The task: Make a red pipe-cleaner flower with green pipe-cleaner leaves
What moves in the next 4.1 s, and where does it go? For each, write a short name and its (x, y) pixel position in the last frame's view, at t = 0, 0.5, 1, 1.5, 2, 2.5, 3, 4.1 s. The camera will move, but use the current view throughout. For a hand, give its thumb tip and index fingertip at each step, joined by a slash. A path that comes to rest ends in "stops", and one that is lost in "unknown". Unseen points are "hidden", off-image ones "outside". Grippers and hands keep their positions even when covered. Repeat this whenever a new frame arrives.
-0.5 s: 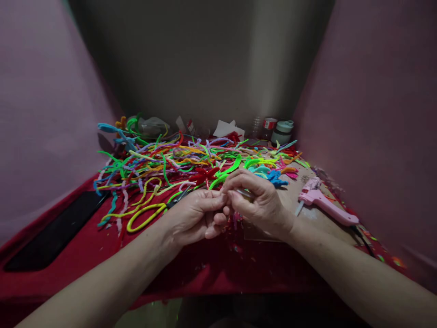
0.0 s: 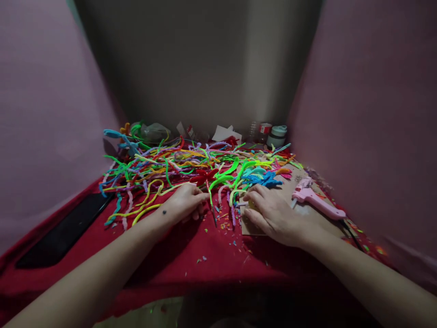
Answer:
yellow tape roll: (246, 210) (259, 214) stops
red pipe-cleaner flower with green leaves: (206, 180) (205, 167) (217, 151) (219, 155) (213, 157) (214, 158) (221, 156) (222, 162)
left hand: (213, 196)/(205, 209) (217, 186)/(210, 191) (216, 172)/(216, 177) (222, 191)/(228, 190) (225, 191)/(220, 185) (229, 188)/(221, 182) (229, 187)/(220, 175) (226, 180)/(223, 181)
right hand: (247, 209)/(245, 208) (244, 204)/(244, 211) (224, 188)/(224, 195) (227, 193)/(226, 197) (224, 199)/(225, 204) (223, 197)/(229, 205) (223, 195)/(233, 198) (231, 183)/(230, 192)

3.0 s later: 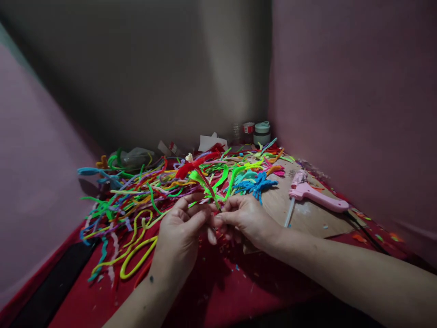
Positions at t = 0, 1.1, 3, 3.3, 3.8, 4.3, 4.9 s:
red pipe-cleaner flower with green leaves: (201, 175) (203, 181) (261, 138) (264, 149) (268, 151) stops
left hand: (215, 209)/(205, 196) (211, 202)/(209, 202) (215, 216)/(218, 218) (215, 218)/(217, 221) (212, 191)/(214, 195) (227, 182)/(225, 190) (203, 171)/(202, 177)
right hand: (212, 218)/(224, 218) (216, 205)/(219, 213) (258, 151)/(256, 153) (261, 150)/(265, 147) (214, 219)/(213, 222) (215, 243)/(210, 241) (220, 235)/(210, 236)

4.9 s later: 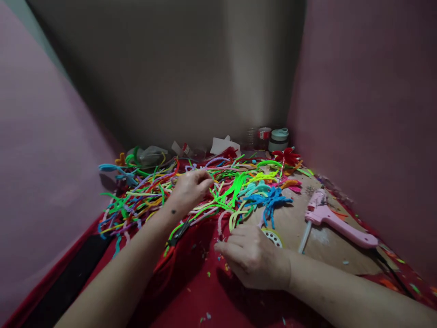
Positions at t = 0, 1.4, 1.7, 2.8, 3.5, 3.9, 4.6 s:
left hand: (215, 182)/(214, 187) (147, 200)/(161, 185) (142, 198)/(157, 187) (142, 210)/(146, 198) (127, 198)/(136, 196) (138, 200)/(146, 198) (157, 213)/(159, 215)
right hand: (229, 256)/(218, 255) (186, 207)/(179, 207) (192, 198)/(182, 193) (171, 199)/(168, 199) (170, 209)/(165, 211) (185, 194)/(181, 196) (175, 201)/(175, 201)

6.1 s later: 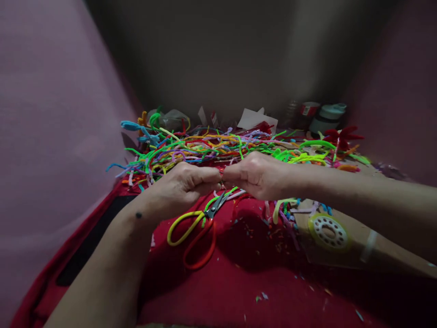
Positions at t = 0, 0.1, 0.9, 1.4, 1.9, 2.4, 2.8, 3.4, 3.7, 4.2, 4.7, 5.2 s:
pile of multicolored pipe cleaners: (198, 150) (198, 150) (198, 150) (198, 147) (192, 143) (193, 139) (193, 139) (192, 136) (193, 130) (193, 129) (193, 136) (193, 146)
left hand: (219, 187)/(212, 198) (222, 195)/(222, 203) (193, 183)/(194, 187) (202, 170)/(199, 171) (193, 167)/(189, 164) (187, 166)/(186, 166) (186, 166)/(185, 162) (187, 166)/(185, 160) (188, 165)/(185, 159) (178, 158)/(177, 155) (170, 154)/(174, 152) (179, 157)/(179, 156)
right hand: (234, 185)/(234, 192) (243, 193)/(238, 201) (256, 196)/(252, 201) (237, 156)/(227, 149) (231, 136)/(224, 126) (231, 128)/(225, 118) (235, 135)/(223, 124) (233, 132)/(227, 118) (234, 124)/(226, 109) (233, 127)/(225, 111) (233, 134)/(226, 120) (242, 147)/(227, 144)

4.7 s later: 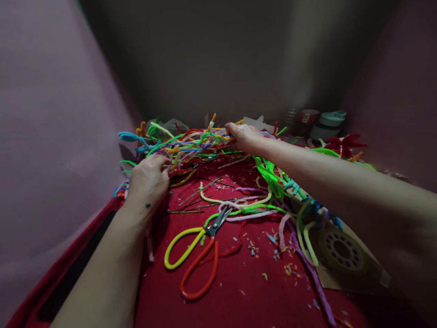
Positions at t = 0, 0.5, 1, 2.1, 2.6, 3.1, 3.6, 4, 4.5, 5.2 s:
pile of multicolored pipe cleaners: (193, 146) (193, 156) stops
long red pipe cleaner: (242, 235) (242, 235) (244, 215) (240, 196) (254, 193) (260, 187) (267, 190) (272, 179) (293, 170) (316, 171)
green pipe cleaner: (244, 210) (244, 210) (245, 197) (259, 172) (278, 188) stops
pale pink pipe cleaner: (243, 216) (243, 216) (239, 197) (264, 152) (272, 166) stops
left hand: (169, 165)/(173, 163) (178, 169)/(179, 167) (202, 176)/(203, 176) (198, 169)/(196, 163) (247, 193)/(240, 182) (241, 184)/(238, 186) (250, 206)/(246, 207) (239, 199)/(239, 193) (245, 203)/(247, 191) (253, 202)/(248, 204)
right hand: (234, 143)/(227, 129) (244, 157)/(228, 153) (262, 191)/(255, 192) (273, 165)/(261, 157) (286, 193)/(273, 193) (295, 186)/(286, 187) (306, 183)/(289, 185) (305, 176)/(302, 185) (330, 173)/(314, 162) (342, 159)/(341, 163)

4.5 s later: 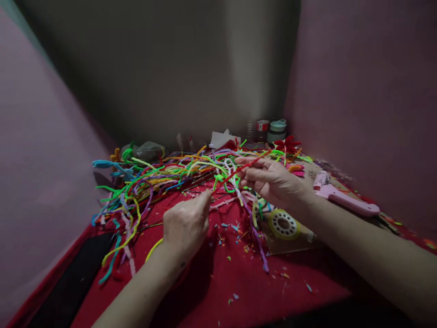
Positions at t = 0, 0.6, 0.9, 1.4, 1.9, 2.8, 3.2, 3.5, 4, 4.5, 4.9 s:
scissors with red and yellow handles: (164, 255) (164, 255) (164, 255) (164, 255) (164, 255) (181, 248) (167, 244) (155, 241) (198, 259) (206, 264) (163, 247)
long red pipe cleaner: (238, 172) (252, 170) (256, 171) (262, 155) (264, 247) (266, 256) (267, 262) (267, 260) (267, 268) (266, 273) (268, 265)
green pipe cleaner: (215, 185) (215, 185) (215, 185) (215, 185) (215, 185) (215, 185) (217, 203) (219, 217) stops
left hand: (206, 204)/(210, 195) (209, 202)/(210, 205) (207, 201)/(209, 202) (228, 234)/(232, 237) (229, 206)/(229, 212) (181, 248)/(177, 245) unknown
right hand: (248, 171)/(242, 164) (258, 160)/(258, 163) (264, 155)/(263, 158) (260, 160)/(261, 162) (232, 207)/(233, 215) (227, 219)/(230, 221) (225, 223)/(232, 228) (228, 217)/(233, 223) (228, 224)/(235, 229) (228, 238)/(232, 236) (225, 224)/(231, 224)

